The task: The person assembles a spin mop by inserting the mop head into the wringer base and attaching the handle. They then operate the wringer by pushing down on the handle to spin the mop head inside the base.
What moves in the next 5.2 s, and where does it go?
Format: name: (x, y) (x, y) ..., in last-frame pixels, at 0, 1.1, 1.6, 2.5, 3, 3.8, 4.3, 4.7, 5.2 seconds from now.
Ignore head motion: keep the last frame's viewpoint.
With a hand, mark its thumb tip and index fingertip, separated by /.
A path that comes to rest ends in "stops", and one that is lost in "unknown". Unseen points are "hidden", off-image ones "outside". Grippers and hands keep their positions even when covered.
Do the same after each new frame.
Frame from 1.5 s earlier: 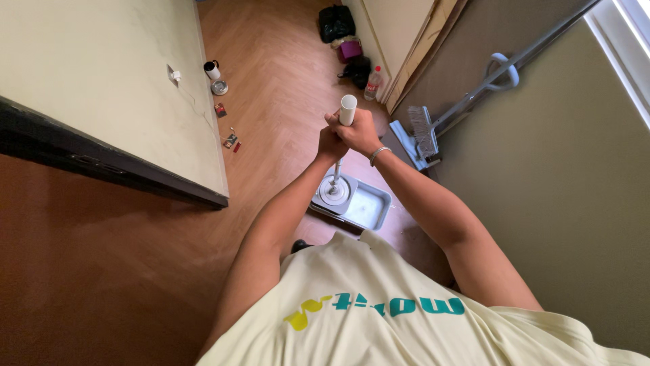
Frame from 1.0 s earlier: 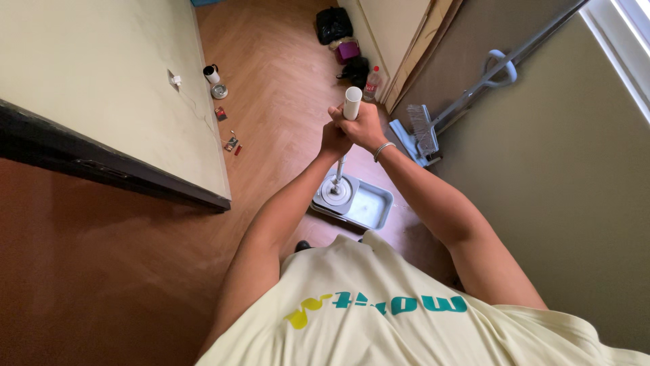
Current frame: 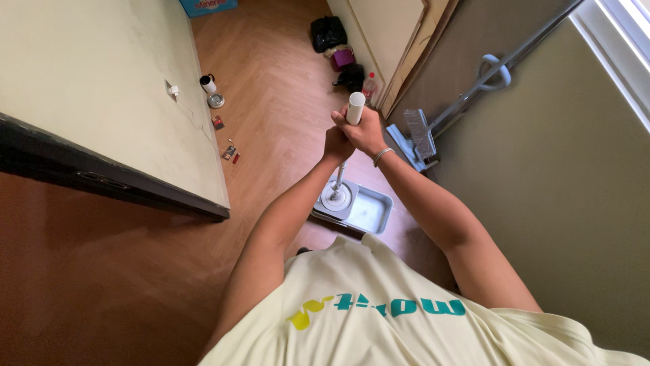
left hand: (359, 129)/(356, 127) (356, 126)/(352, 125) (352, 130)/(348, 128) (349, 138)/(344, 134) (350, 144)/(345, 143) (359, 127)/(351, 121) (355, 148)/(351, 141) (355, 144)/(350, 133) (359, 133)/(352, 118)
right hand: (334, 115)/(342, 119) (331, 118)/(338, 109) (333, 125)/(335, 118) (335, 139)/(337, 133) (335, 144)/(339, 137) (333, 124)/(337, 122) (334, 144)/(337, 142) (334, 143)/(337, 140) (331, 125)/(336, 125)

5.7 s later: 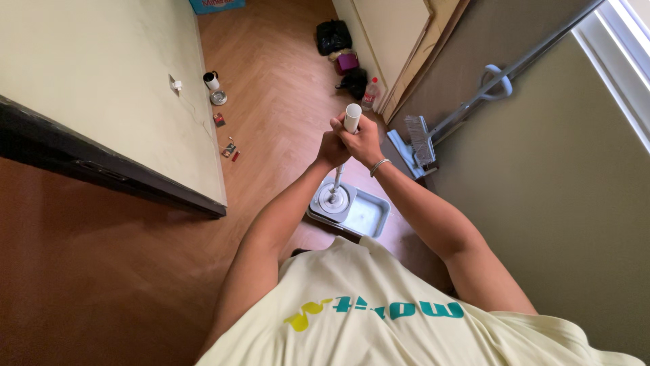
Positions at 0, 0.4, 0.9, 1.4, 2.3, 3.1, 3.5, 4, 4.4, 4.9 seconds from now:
white spin mop: (338, 173) (339, 173) (338, 170) (343, 159) (342, 168) (341, 169) stops
left hand: (358, 139)/(355, 135) (359, 142)/(355, 137) (360, 135)/(355, 129) (365, 123)/(360, 119) (359, 142)/(357, 139) (361, 138)/(358, 127) (365, 139)/(361, 126) (364, 142)/(359, 128) (364, 139)/(361, 134) (362, 140)/(360, 137)
right hand: (332, 124)/(338, 124) (333, 125)/(339, 126) (335, 118)/(340, 120) (339, 93)/(347, 98) (340, 115)/(349, 124) (335, 117)/(344, 113) (335, 123)/(343, 122) (334, 127)/(342, 128) (336, 129)/(342, 123) (339, 118)/(344, 126)

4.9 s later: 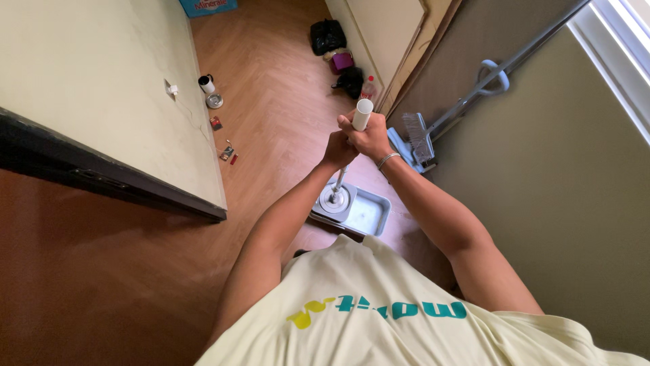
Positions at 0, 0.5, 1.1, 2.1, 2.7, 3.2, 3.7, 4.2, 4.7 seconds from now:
left hand: (362, 140)/(360, 138) (362, 146)/(358, 145) (361, 149)/(357, 147) (359, 155)/(354, 149) (355, 157)/(349, 154) (354, 158)/(349, 156) stops
right hand: (340, 119)/(344, 127) (339, 115)/(343, 121) (340, 113)/(344, 120) (337, 125)/(341, 129) (334, 131)/(338, 137) (333, 135)/(338, 139) (331, 140)/(336, 144) stops

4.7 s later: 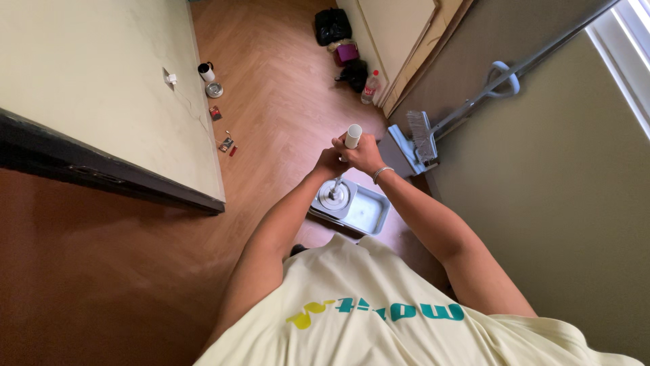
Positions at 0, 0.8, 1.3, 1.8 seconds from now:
white spin mop: (338, 180) (342, 166) (329, 183) (314, 199)
left hand: (354, 161)/(348, 156) (351, 174)/(349, 170) (329, 192)/(330, 197) (342, 180)/(338, 186)
right hand: (334, 141)/(339, 145) (330, 150)/(336, 156) (318, 160)/(330, 161) (355, 189)/(357, 178)

